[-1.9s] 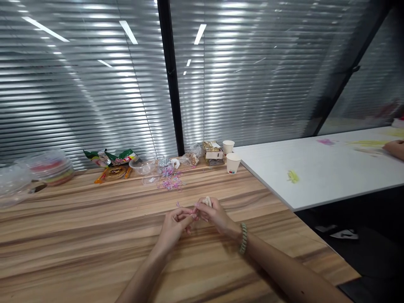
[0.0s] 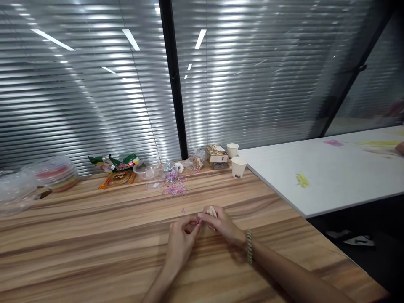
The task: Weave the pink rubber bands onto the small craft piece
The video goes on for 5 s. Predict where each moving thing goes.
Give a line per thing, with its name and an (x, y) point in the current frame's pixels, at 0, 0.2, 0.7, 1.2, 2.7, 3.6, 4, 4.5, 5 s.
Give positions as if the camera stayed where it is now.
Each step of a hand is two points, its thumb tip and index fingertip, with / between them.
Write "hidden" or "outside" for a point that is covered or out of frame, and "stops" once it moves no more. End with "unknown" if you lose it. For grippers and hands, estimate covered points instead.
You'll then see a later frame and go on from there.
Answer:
small cream craft piece: (212, 212) (211, 213) (213, 215) (210, 219) stops
left hand: (203, 223)/(203, 223) (202, 223)/(204, 224) (202, 225)/(207, 222) (198, 226)/(202, 229) (199, 229)/(202, 231) (198, 229)/(201, 229) (199, 230)/(201, 230) (195, 224)/(201, 225) (195, 225)/(200, 226)

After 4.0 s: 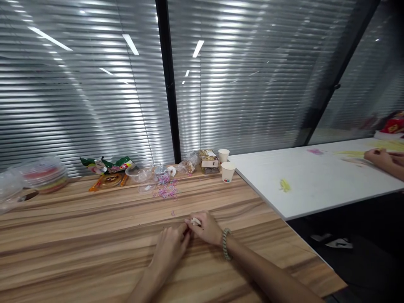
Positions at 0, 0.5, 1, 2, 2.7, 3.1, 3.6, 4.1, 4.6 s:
small cream craft piece: (196, 221) (198, 221) (197, 221) (198, 220) (199, 220) (199, 218) (200, 217) (200, 214) (201, 211)
pink rubber band: hidden hidden hidden hidden hidden (186, 215) (189, 215) (193, 211) (188, 214)
left hand: (187, 231)/(190, 232) (183, 226)/(189, 227) (184, 227)/(188, 228) (183, 226)/(189, 230) (184, 226)/(190, 224) (185, 219)/(189, 217) (190, 220)/(192, 210) (195, 226)/(193, 208) (189, 220)/(194, 211)
right hand: (187, 221)/(196, 231) (186, 221)/(193, 231) (187, 220)/(196, 229) (187, 219)/(191, 229) (187, 218)/(189, 227) (189, 215)/(185, 219) (189, 218)/(185, 218) (192, 213)/(190, 216) (187, 215)/(190, 220)

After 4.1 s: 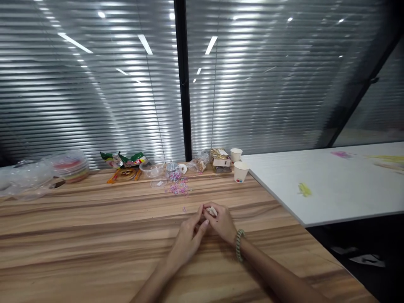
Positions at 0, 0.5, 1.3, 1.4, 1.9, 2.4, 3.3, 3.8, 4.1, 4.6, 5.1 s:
small cream craft piece: (212, 211) (213, 208) (209, 211) (209, 212) (212, 206) (224, 195) (211, 208) (204, 209) (201, 211) (197, 222) (200, 223)
pink rubber band: (205, 208) (200, 210) (195, 215) (195, 216) (198, 208) (197, 214) (201, 221) (194, 209) (192, 210) (193, 217) (194, 223)
left hand: (207, 222)/(205, 205) (201, 216)/(205, 207) (199, 217)/(201, 211) (200, 216)/(203, 211) (200, 217)/(202, 205) (196, 215)/(202, 226) (200, 218)/(204, 224) (194, 211)/(193, 204) (194, 212)/(194, 206) (195, 216)/(196, 214) (200, 223)/(200, 221)
right hand: (204, 210)/(201, 212) (199, 211)/(202, 216) (196, 215)/(198, 218) (196, 215)/(198, 218) (202, 207)/(203, 214) (215, 194)/(210, 200) (216, 194)/(205, 207) (204, 203)/(198, 211) (195, 212)/(190, 212) (189, 226)/(183, 215) (192, 231)/(190, 208)

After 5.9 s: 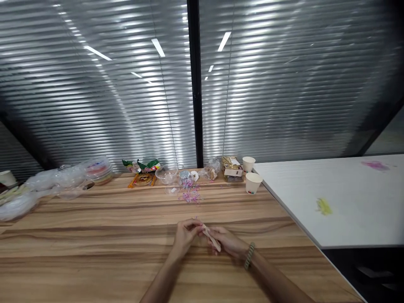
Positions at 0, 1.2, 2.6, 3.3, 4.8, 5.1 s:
small cream craft piece: (211, 237) (209, 239) (214, 247) (212, 246) (215, 244) (211, 243)
pink rubber band: (204, 230) (205, 236) (213, 245) (213, 242) hidden hidden
left hand: (205, 228)/(204, 229) (210, 238)/(212, 231) (216, 247)/(217, 244) (215, 244)/(216, 239) (210, 238)/(210, 241) (212, 241)/(210, 242)
right hand: (207, 229)/(200, 237) (204, 234)/(211, 247) (209, 249)/(212, 254) (209, 243)/(211, 249) (207, 236)/(210, 239) (210, 240)/(212, 240)

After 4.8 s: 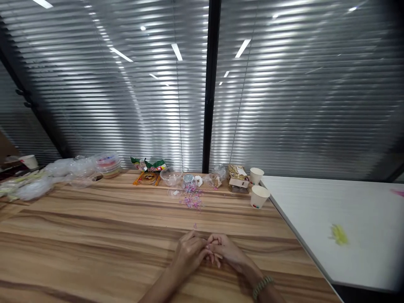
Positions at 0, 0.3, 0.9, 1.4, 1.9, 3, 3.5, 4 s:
small cream craft piece: (213, 254) (209, 253) (206, 241) (207, 235) (208, 244) (204, 234) (202, 239) (210, 237)
left hand: (208, 247)/(208, 250) (210, 251)/(208, 251) (208, 243)/(208, 233) (203, 236)/(202, 222) (201, 236)/(199, 231) (194, 228)/(188, 209) (198, 229)/(195, 212) (185, 218)/(186, 212)
right hand: (205, 244)/(208, 248) (208, 249)/(210, 250) (208, 240)/(208, 240) (208, 235)/(204, 231) (206, 240)/(204, 236) (205, 234)/(202, 237) (204, 240)/(203, 244) (209, 234)/(211, 232)

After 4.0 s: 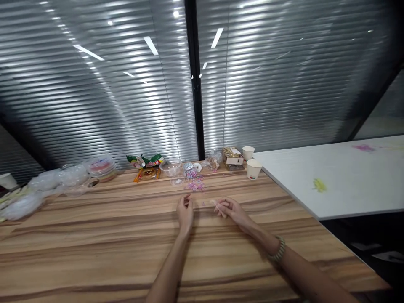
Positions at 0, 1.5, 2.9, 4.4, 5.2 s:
small cream craft piece: (220, 208) (222, 205) (219, 197) (216, 195) (208, 204)
left hand: (194, 200)/(193, 195) (215, 209)/(213, 206) (207, 205)/(211, 200) (213, 204)/(213, 197) (214, 207)/(213, 202)
right hand: (219, 205)/(219, 205) (214, 211)/(215, 212) (212, 201)/(215, 203) (210, 196)/(210, 201) (213, 206)/(209, 207)

